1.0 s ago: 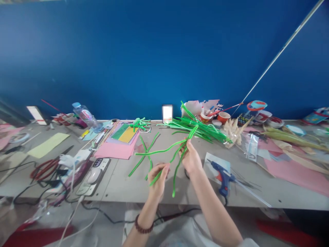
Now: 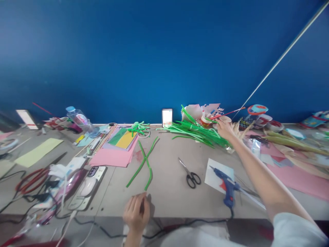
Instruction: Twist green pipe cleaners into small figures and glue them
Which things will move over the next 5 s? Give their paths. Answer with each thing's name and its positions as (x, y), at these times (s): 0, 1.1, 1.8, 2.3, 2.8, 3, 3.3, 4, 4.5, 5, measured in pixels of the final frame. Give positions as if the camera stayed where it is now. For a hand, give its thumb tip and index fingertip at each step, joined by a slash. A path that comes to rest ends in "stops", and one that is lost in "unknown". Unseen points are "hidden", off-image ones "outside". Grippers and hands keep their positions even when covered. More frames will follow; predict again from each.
bunch of long green pipe cleaners: (218, 123) (229, 139) stops
twisted pair of green pipe cleaners: (146, 158) (152, 154) (158, 142) (166, 151) (167, 151) (173, 150) (173, 147) (171, 147) stops
blue hot glue gun: (228, 185) (228, 185) (220, 167) (217, 166) stops
white paper square: (218, 176) (218, 176) (212, 162) stops
left hand: (144, 198)/(147, 194) (151, 155)/(152, 156) (158, 142)/(158, 142) (165, 150)/(165, 152) (168, 151)/(167, 154) (174, 151)/(173, 152) (175, 148)/(172, 148) (171, 148)/(170, 149) (168, 150)/(170, 149) (167, 150)/(170, 147)
right hand: (218, 124)/(216, 119) (203, 190)/(204, 178) (213, 173)/(213, 164) (167, 153)/(166, 151) (170, 155)/(169, 156) (174, 151)/(174, 147) (174, 147)/(175, 146) (171, 146)/(173, 147) (177, 144)/(175, 144) (173, 151)/(171, 151)

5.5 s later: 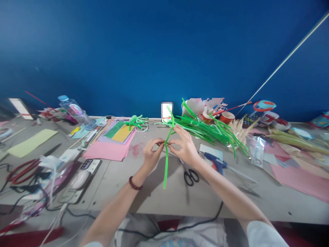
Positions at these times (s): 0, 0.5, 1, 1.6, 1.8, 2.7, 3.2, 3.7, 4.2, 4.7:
twisted pair of green pipe cleaners: (166, 144) (168, 141) (167, 142) (168, 148) (171, 150) (184, 137) (173, 144) (171, 146) stops
left hand: (164, 143)/(164, 142) (163, 144)/(164, 141) (169, 146)/(170, 139) (172, 149)/(171, 151) (172, 147)/(174, 153) unknown
right hand: (170, 145)/(168, 145) (171, 145)/(166, 146) (172, 143)/(169, 142) (170, 145)/(165, 146) (173, 141)/(171, 149) (191, 125)/(187, 131) (174, 138)/(172, 140) (172, 144)/(169, 139) (171, 145)/(168, 145) (170, 147)/(168, 147)

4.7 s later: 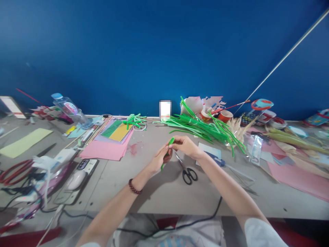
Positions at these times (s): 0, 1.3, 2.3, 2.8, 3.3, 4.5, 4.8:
twisted pair of green pipe cleaners: (170, 145) (158, 145) (163, 145) (163, 145) (167, 143) (169, 146) (169, 148)
single green pipe cleaner: hidden (181, 105) (184, 147) (179, 145) (155, 182) (149, 176) (149, 176)
left hand: (170, 145)/(169, 153) (160, 140)/(160, 145) (166, 143)/(167, 148) (162, 141)/(164, 149) (165, 143)/(168, 149) (162, 141)/(164, 141) (166, 143)/(164, 143)
right hand: (168, 147)/(166, 146) (183, 95)/(180, 94) (168, 142)/(168, 146) (167, 143)/(166, 145) (168, 142)/(167, 142) (169, 144)/(169, 145) (169, 144)/(167, 145)

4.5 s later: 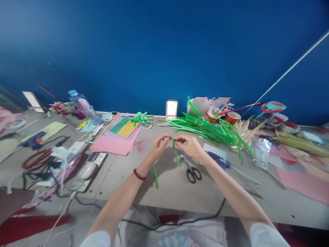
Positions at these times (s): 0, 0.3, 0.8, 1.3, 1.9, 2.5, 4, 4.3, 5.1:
twisted pair of green pipe cleaners: (175, 144) (175, 146) (179, 136) (183, 133) (185, 131) (185, 131) (185, 139) (185, 141) (181, 143)
left hand: (169, 139)/(171, 139) (172, 140)/(171, 141) (180, 139)/(179, 140) (183, 136)/(180, 134) (181, 131)/(181, 131) (183, 132)/(185, 128) (186, 132)/(185, 130) (186, 132)/(187, 137) (188, 134)/(185, 142)
right hand: (175, 142)/(175, 143) (175, 141)/(173, 142) (179, 137)/(180, 139) (182, 134)/(183, 138) (186, 133)/(186, 135) (186, 130)/(185, 132) (184, 133)/(186, 134) (185, 133)/(187, 133) (190, 130)/(190, 137)

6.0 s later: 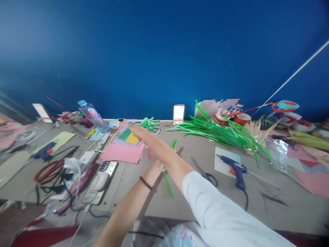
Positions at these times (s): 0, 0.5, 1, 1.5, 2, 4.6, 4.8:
twisted pair of green pipe cleaners: (179, 144) (172, 141) (172, 149) (178, 149) (186, 156) hidden (183, 153)
clear plastic ruler: hidden (115, 124) (192, 151) (196, 155) (200, 146) hidden (191, 172)
right hand: (126, 132)/(129, 131) (118, 123)/(115, 122) (187, 146)/(184, 138) (192, 142)/(189, 143) (203, 131)/(206, 128) (190, 141)/(188, 139) (190, 142)/(185, 142)

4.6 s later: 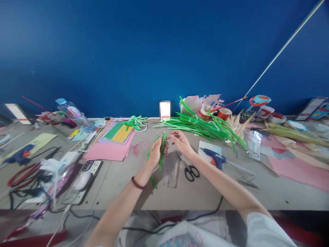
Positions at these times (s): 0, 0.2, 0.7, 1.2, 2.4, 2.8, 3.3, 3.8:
twisted pair of green pipe cleaners: hidden (164, 148) (170, 148) (173, 148) (178, 149) (172, 148) stops

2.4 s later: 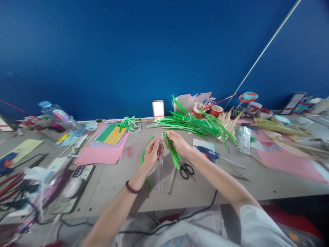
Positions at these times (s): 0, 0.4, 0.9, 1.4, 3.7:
clear plastic ruler: (164, 165) (164, 164) (168, 164) (167, 162) (128, 156)
left hand: (158, 140)/(162, 142) (158, 141)/(158, 143) (159, 142)/(159, 144) (157, 142)/(157, 145) (130, 142)/(131, 142)
right hand: (166, 133)/(166, 136) (163, 138)/(160, 140) (163, 139)/(159, 137) (162, 140)/(162, 138) (165, 140)/(165, 134)

